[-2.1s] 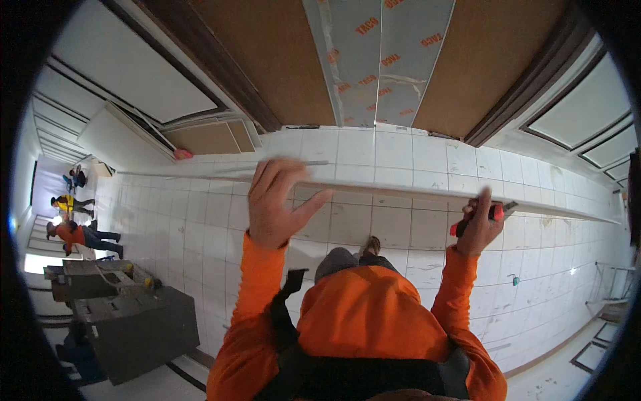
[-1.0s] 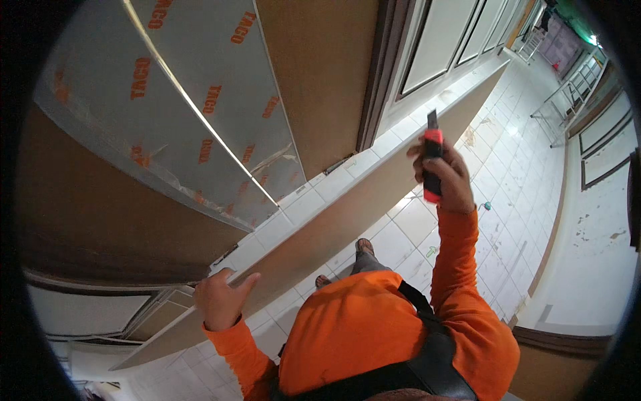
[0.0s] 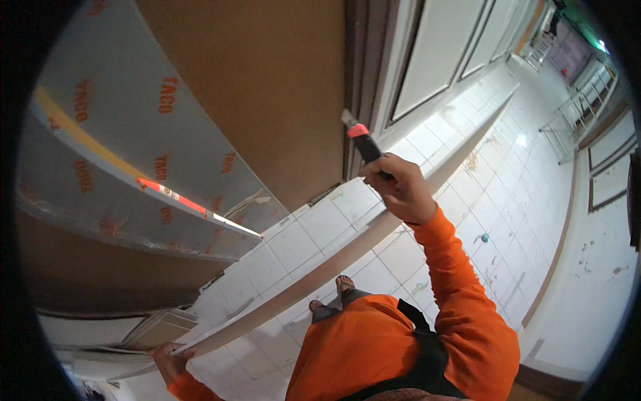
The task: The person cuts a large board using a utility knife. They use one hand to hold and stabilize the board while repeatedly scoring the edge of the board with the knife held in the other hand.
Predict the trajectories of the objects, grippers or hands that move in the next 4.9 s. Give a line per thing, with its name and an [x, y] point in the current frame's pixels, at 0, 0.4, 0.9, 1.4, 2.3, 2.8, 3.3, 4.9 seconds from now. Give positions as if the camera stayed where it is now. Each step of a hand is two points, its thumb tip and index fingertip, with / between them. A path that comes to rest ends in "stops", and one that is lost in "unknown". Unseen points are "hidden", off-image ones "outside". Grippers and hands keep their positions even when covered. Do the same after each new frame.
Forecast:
large tan gypsum board: [335, 264] [322, 261] [323, 271] [313, 281] [297, 289] [304, 257] [406, 116] [405, 89]
red and black utility knife: [367, 146] [364, 142] [364, 154] [371, 166] [398, 160] [405, 135] [450, 52] [474, 48]
left hand: [189, 351]/[178, 353] [194, 346]/[176, 346] [199, 347]/[180, 346] [202, 351]/[184, 348] [168, 355]/[178, 356] [157, 358]/[174, 359] [193, 267]/[211, 283] [383, 79]/[361, 82]
right hand: [372, 179]/[365, 171] [361, 166]/[361, 133] [371, 165]/[381, 146] [371, 173]/[382, 162] [405, 189]/[420, 188] [419, 154]/[428, 161] [462, 61]/[459, 65] [478, 55]/[472, 52]

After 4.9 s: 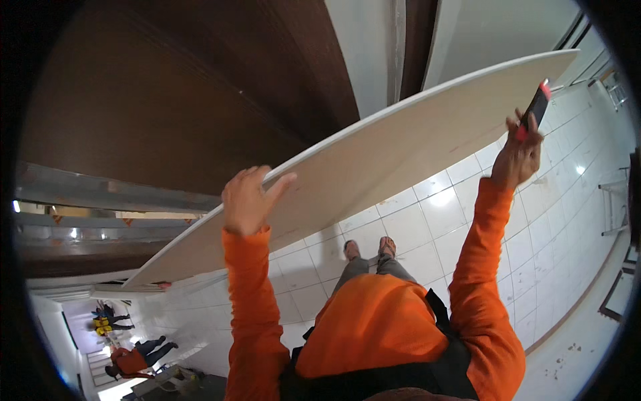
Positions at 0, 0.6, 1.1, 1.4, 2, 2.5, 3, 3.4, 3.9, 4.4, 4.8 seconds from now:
large tan gypsum board: [346, 180] [335, 184] [364, 173] [370, 167] [375, 165] [376, 163] [374, 150] stops
red and black utility knife: [535, 110] [421, 193] [381, 94] [374, 87] [371, 90] [372, 90] [404, 74] [440, 64] stops
left hand: [296, 176]/[272, 171] [289, 157]/[273, 149] [281, 158]/[265, 151] [278, 158]/[260, 151] [275, 156]/[255, 154] [275, 156]/[255, 154] [276, 158]/[259, 156] [276, 158]/[257, 156] stops
right hand: [534, 130]/[528, 113] [410, 199]/[407, 189] [391, 96]/[387, 81] [388, 98]/[392, 90] [385, 94]/[387, 88] [390, 92]/[388, 86] [418, 88]/[417, 74] [444, 76]/[452, 68] stops

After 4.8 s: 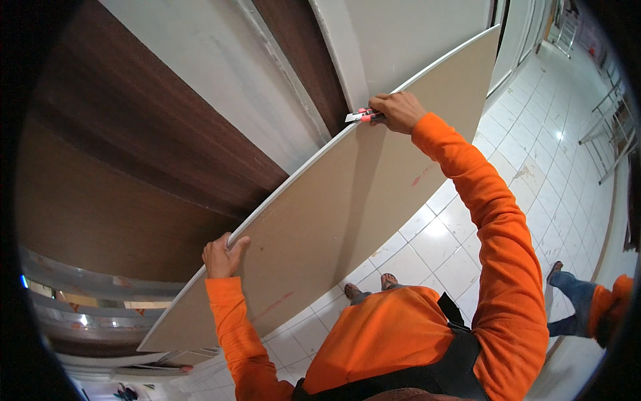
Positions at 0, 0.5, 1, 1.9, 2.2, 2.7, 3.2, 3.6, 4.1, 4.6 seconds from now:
large tan gypsum board: [335, 213] [288, 258] [240, 304] [205, 331] [205, 332] [207, 328] [200, 332] [195, 325] [235, 314] [328, 234]
red and black utility knife: [369, 115] [366, 119] [250, 241] [202, 279] [202, 278] [205, 277] [206, 277] [204, 283] [193, 292] [411, 240]
left hand: [248, 240]/[231, 238] [226, 272]/[212, 266] [202, 301]/[195, 291] [170, 328]/[163, 320] [169, 327]/[162, 319] [171, 325]/[165, 319] [170, 325]/[164, 319] [165, 327]/[161, 323] [194, 302]/[189, 292] [270, 216]/[258, 208]
right hand: [372, 123]/[378, 109] [371, 127]/[372, 114] [260, 236]/[246, 230] [206, 277]/[199, 275] [206, 276]/[199, 275] [210, 273]/[202, 273] [208, 273]/[200, 272] [206, 277]/[198, 276] [201, 290]/[187, 284] [407, 246]/[400, 235]

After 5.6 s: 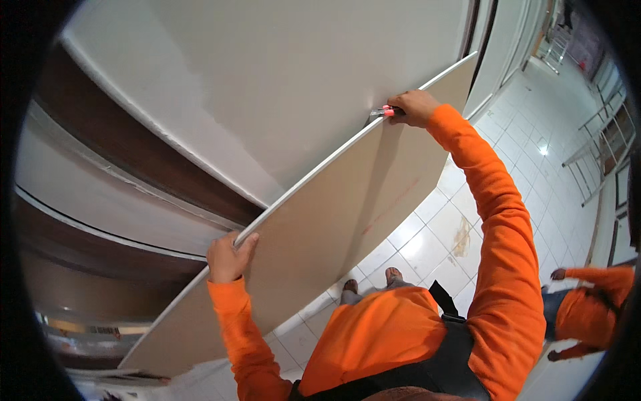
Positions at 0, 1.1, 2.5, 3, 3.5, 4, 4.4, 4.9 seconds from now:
large tan gypsum board: [335, 226] [351, 203] [274, 271] [263, 281] [263, 280] [277, 273] [283, 257] [235, 313]
red and black utility knife: [391, 111] [386, 114] [274, 206] [288, 195] [290, 193] [301, 182] [346, 133] hidden
left hand: [257, 235]/[244, 240] [257, 230]/[242, 233] [227, 262]/[215, 265] [231, 255]/[220, 257] [231, 253]/[221, 257] [226, 254]/[216, 255] [223, 259]/[217, 258] [265, 221]/[254, 224]
right hand: [392, 123]/[394, 111] [391, 118]/[394, 110] [282, 208]/[282, 199] [285, 203]/[289, 189] [287, 201]/[290, 188] [303, 184]/[304, 173] [355, 129]/[346, 122] unknown

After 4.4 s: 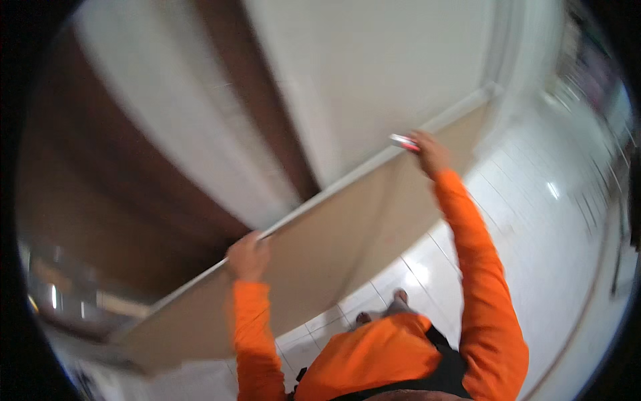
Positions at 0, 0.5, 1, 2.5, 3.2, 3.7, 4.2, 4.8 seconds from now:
large tan gypsum board: [335, 246] [263, 299] [356, 231] [480, 180] [484, 181] [489, 178] [483, 181] [471, 183]
red and black utility knife: [410, 144] hidden hidden [488, 199] [497, 258] [496, 166] [496, 139] [494, 142]
left hand: [271, 237]/[263, 235] [321, 210]/[308, 211] [393, 181]/[387, 180] [468, 151]/[464, 139] [467, 144]/[471, 134] [472, 144]/[481, 133] [481, 151]/[485, 134] [459, 158]/[471, 143]

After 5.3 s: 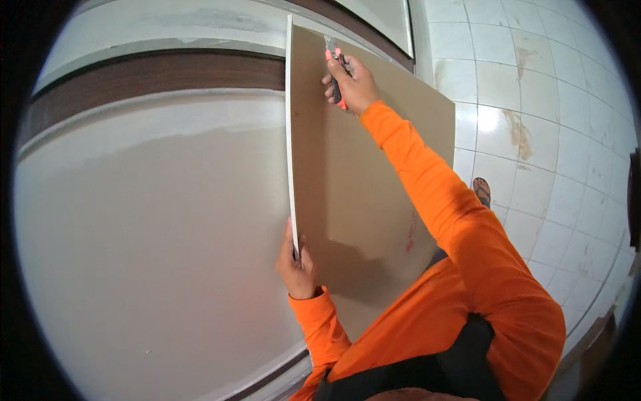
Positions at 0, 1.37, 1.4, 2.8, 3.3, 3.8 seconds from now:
large tan gypsum board: [356, 216] [340, 217] stops
red and black utility knife: [337, 74] [305, 58] [305, 58] [306, 58] [307, 65] [308, 75]
left hand: [300, 239]/[290, 220] [293, 248]/[283, 240] [293, 248]/[283, 240] [293, 248]/[282, 241] [293, 248]/[281, 241] [295, 244]/[282, 236]
right hand: [330, 65]/[331, 63] [304, 65]/[301, 47] [304, 65]/[301, 47] [302, 65]/[300, 48] [303, 72]/[300, 55] [305, 82]/[300, 64]

